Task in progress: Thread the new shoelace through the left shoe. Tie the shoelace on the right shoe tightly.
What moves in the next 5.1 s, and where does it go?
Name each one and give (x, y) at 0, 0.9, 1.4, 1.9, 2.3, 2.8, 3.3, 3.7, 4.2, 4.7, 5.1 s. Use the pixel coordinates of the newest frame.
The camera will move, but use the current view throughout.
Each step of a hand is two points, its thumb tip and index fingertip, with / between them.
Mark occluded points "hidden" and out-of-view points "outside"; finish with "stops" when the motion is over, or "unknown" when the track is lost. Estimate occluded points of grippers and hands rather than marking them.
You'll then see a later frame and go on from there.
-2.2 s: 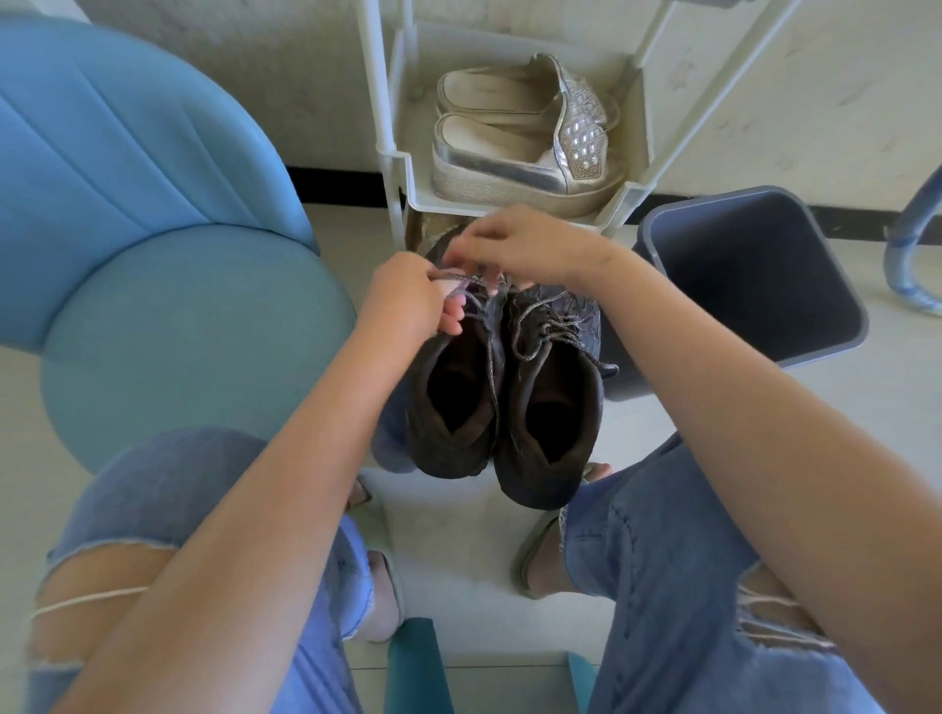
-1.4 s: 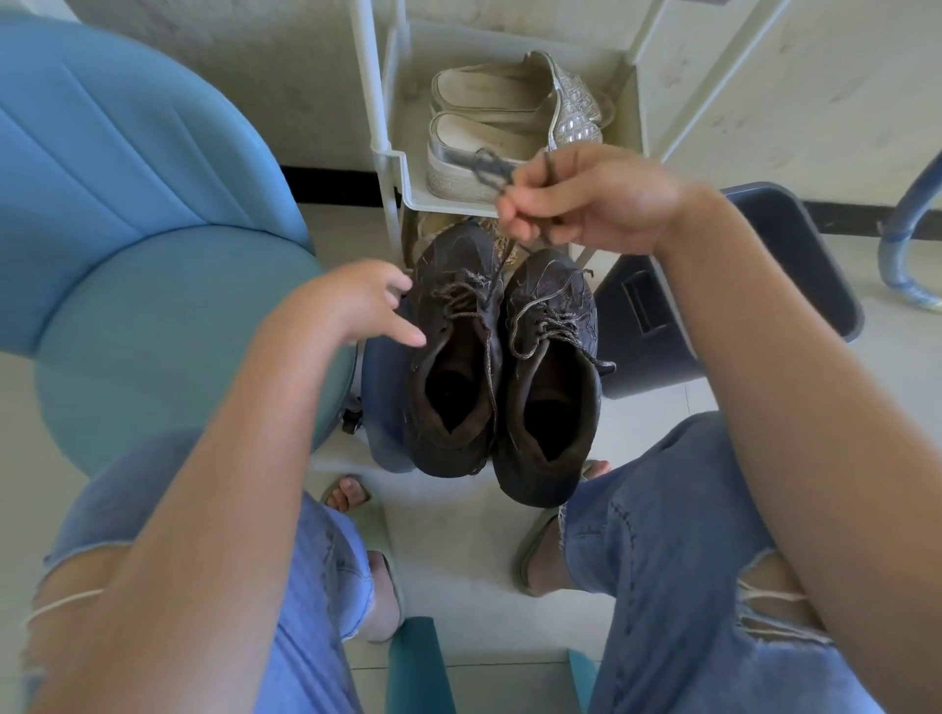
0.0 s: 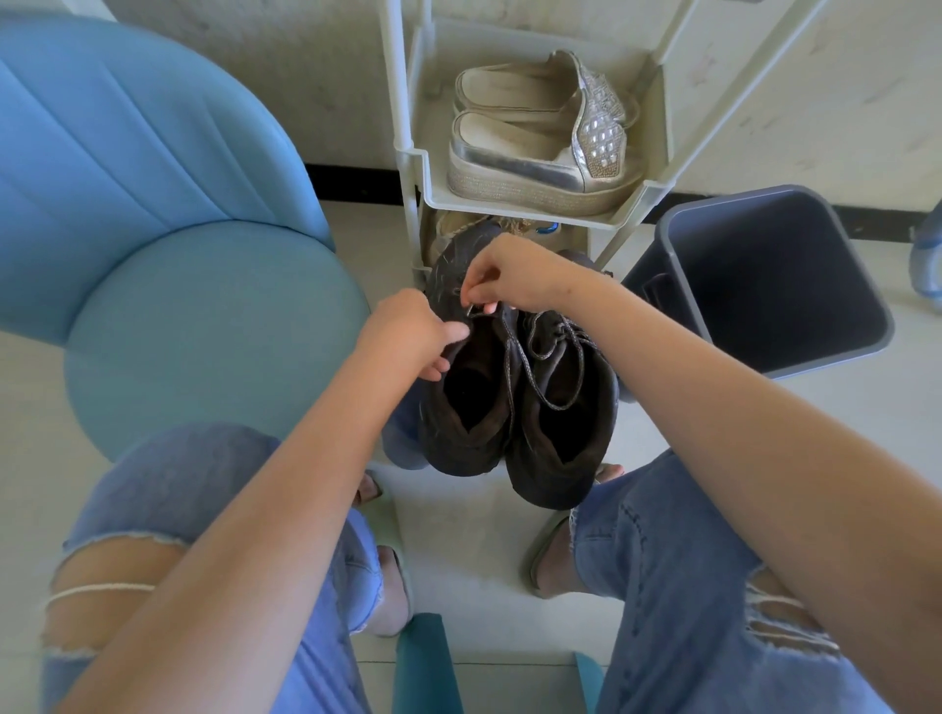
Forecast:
dark gray shoelace: (500, 327) (495, 326) (493, 329) (509, 340) (516, 342) (503, 380) (482, 304) (473, 300) (444, 291) (480, 263) (492, 189)
left hand: (464, 329)/(441, 337) (474, 353)/(471, 324) (467, 355)/(467, 325) (459, 346)/(469, 320) (429, 343)/(473, 327) (451, 344)/(465, 337) (465, 344)/(453, 296) (427, 264)/(438, 274) (343, 207)/(357, 214) (467, 175)/(498, 174) (491, 85)/(528, 92)
right hand: (471, 297)/(465, 304) (466, 299)/(462, 304) (465, 301)/(460, 308) (453, 316)/(446, 315) (457, 334)/(446, 327) (374, 352)/(375, 348) (515, 255)/(501, 244) (480, 340)/(528, 358) (499, 352)/(530, 362) (504, 185)/(508, 226) outside/(527, 71)

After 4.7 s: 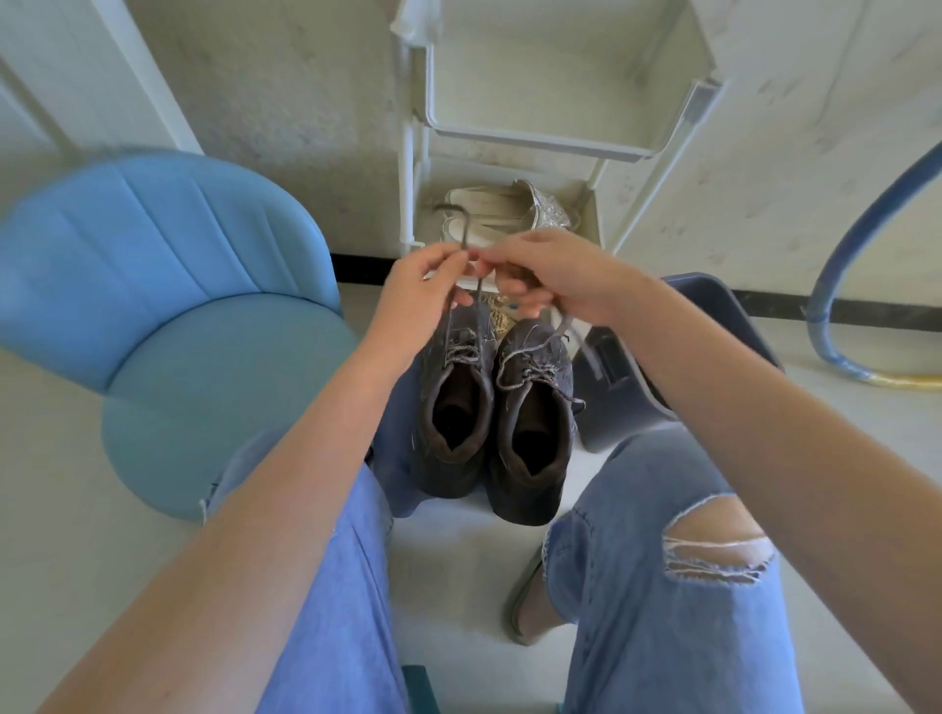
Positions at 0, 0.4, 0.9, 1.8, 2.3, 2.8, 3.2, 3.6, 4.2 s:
dark gray shoelace: (465, 312) (473, 264) (479, 232) (473, 302) (464, 346) (462, 357) stops
left hand: (457, 257)/(477, 257) (472, 207)/(493, 211) (494, 171)/(503, 165) (442, 151)/(459, 149) (416, 308)/(418, 316) (443, 346)/(434, 353) (452, 353)/(439, 360) (444, 361)/(433, 359) (437, 338)/(427, 348)
right hand: (481, 263)/(483, 288) (495, 165)/(492, 201) (547, 112)/(540, 104) (531, 140)/(513, 133) (513, 255)/(503, 261) (479, 368)/(493, 373) (478, 370)/(490, 380) (478, 369)/(491, 378) (475, 351)/(475, 352)

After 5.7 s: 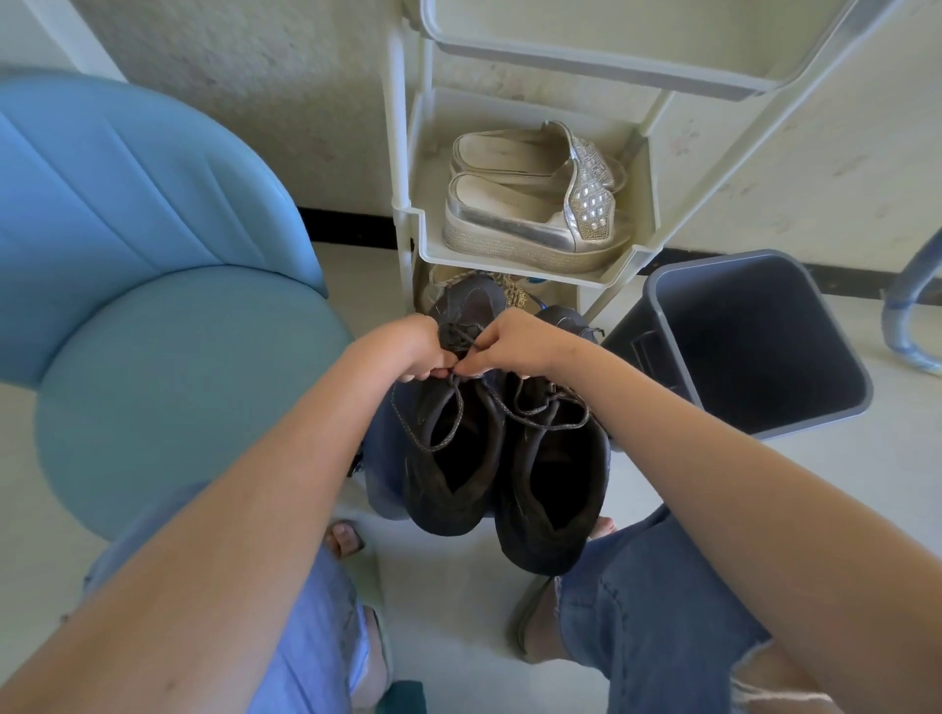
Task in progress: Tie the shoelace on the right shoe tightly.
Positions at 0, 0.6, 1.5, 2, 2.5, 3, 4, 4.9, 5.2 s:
dark gray shoelace: (462, 383) (465, 376) (467, 369) (463, 367) (463, 366) (460, 367) (468, 361) stops
left hand: (452, 363)/(441, 371) (464, 394)/(447, 377) (462, 395)/(443, 365) (452, 387)/(437, 380) (453, 384)/(444, 382) (452, 385)/(442, 385) (446, 332)/(450, 323) (443, 336)/(450, 338) (447, 333)/(453, 333)
right hand: (459, 371)/(487, 381) (448, 356)/(481, 368) (464, 319)/(476, 336) (465, 348)/(453, 346) (468, 339)/(466, 341) (460, 344)/(459, 334) (504, 353)/(490, 350) (501, 340)/(505, 354) (491, 344)/(490, 340)

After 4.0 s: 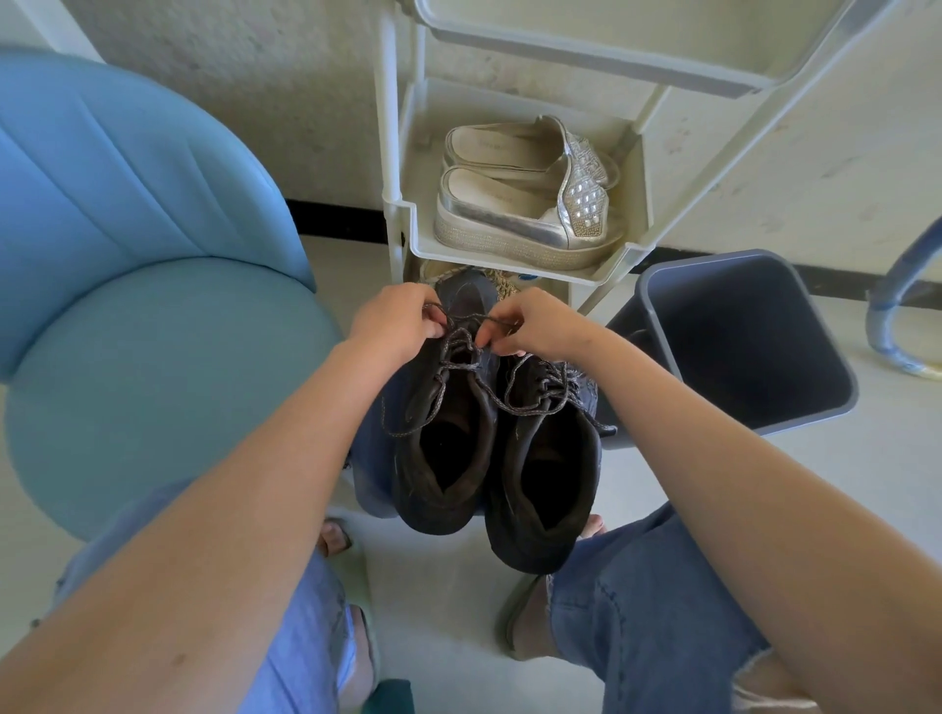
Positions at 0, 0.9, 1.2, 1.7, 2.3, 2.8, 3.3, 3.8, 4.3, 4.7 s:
left hand: (438, 328)/(442, 319) (434, 332)/(441, 334) (438, 329)/(444, 330) (437, 331)/(445, 331) (437, 320)/(432, 337) (424, 319)/(429, 328) (424, 325)/(423, 330) (419, 329)/(424, 321) (406, 320)/(436, 316) (446, 331)/(455, 322)
right hand: (496, 350)/(482, 347) (493, 337)/(497, 352) (482, 341)/(482, 337) (494, 334)/(484, 328) (498, 355)/(492, 346) (495, 327)/(490, 347) (495, 342)/(488, 340) (484, 343)/(492, 338) (482, 338)/(486, 332) (486, 346)/(490, 339)

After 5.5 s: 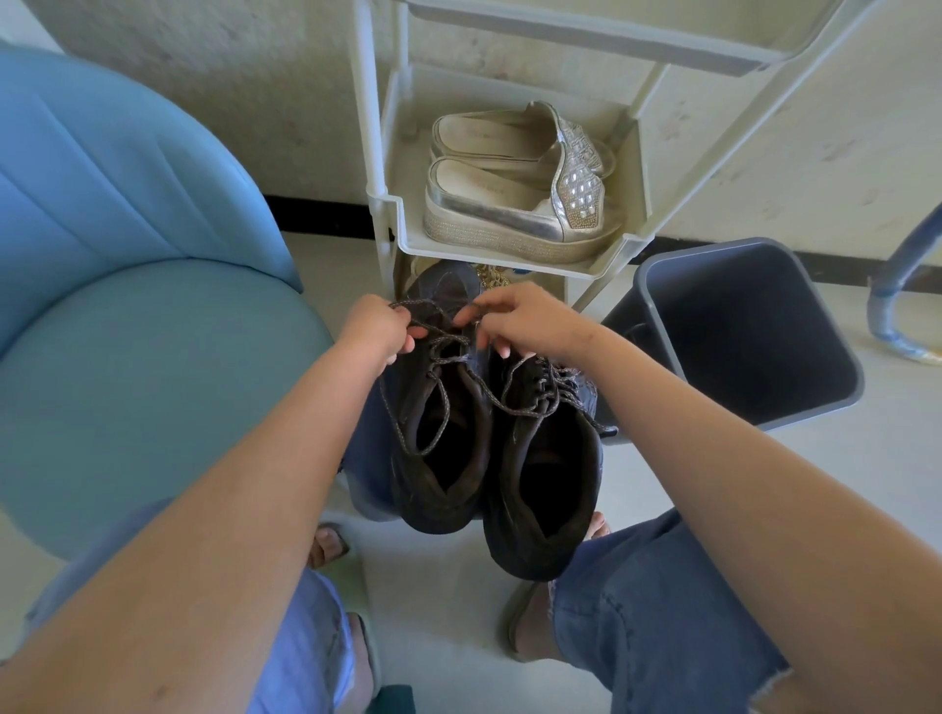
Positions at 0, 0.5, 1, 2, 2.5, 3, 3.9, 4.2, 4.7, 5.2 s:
left hand: (400, 313)/(413, 326) (408, 319)/(411, 325) (403, 308)/(414, 311) (429, 300)/(427, 300) (415, 315)/(418, 287) (415, 320)/(417, 286) (425, 321)/(425, 320) (427, 336)/(430, 333) (417, 320)/(431, 316) (412, 343)/(416, 345)
right hand: (487, 326)/(460, 325) (476, 321)/(466, 315) (468, 301)/(471, 312) (475, 318)/(472, 320) (481, 318)/(478, 317) (481, 319)/(475, 315) (464, 333)/(472, 334) (465, 345)/(463, 340) (476, 349)/(473, 343) (487, 328)/(487, 325)

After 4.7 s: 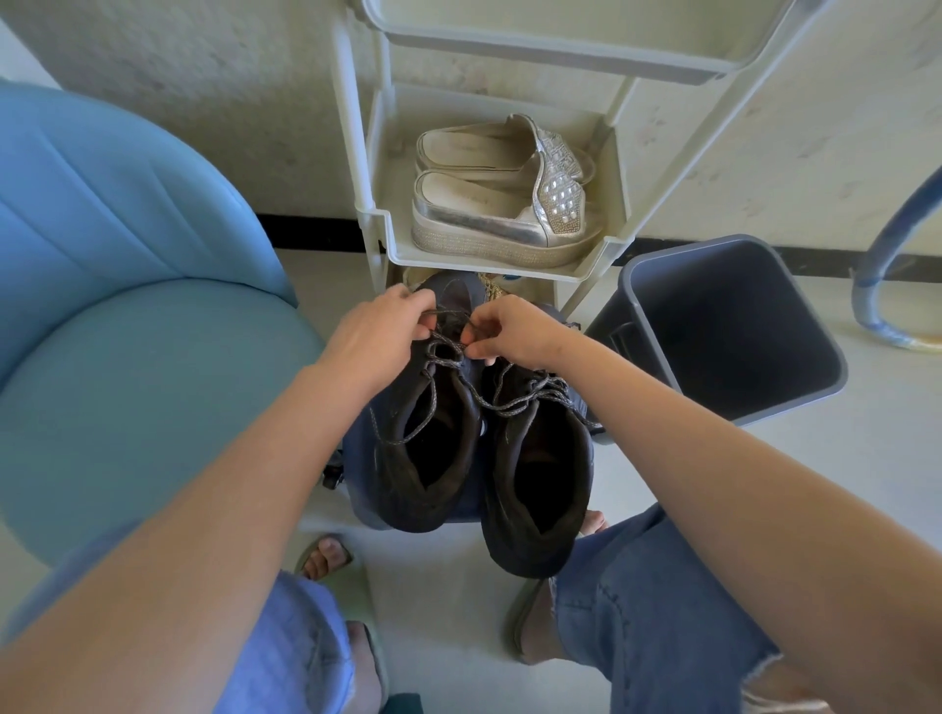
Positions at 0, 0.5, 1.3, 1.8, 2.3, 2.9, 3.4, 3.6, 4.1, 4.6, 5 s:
left hand: (409, 327)/(423, 323) (405, 350)/(409, 351) (419, 333)/(409, 346) (432, 347)/(425, 347) (424, 359)/(427, 355) (407, 329)/(413, 335) (414, 327)/(414, 324) (419, 329)/(410, 329) (419, 332)/(429, 336) (424, 323)/(416, 349) (441, 339)/(445, 342)
right hand: (468, 353)/(465, 347) (478, 332)/(478, 329) (458, 325)/(472, 332) (458, 325)/(474, 331) (456, 323)/(458, 322) (454, 320)/(461, 319) (456, 326)/(459, 322) (453, 327)/(458, 322) (448, 330)/(457, 328) (467, 328)/(473, 334) (465, 328)/(470, 332)

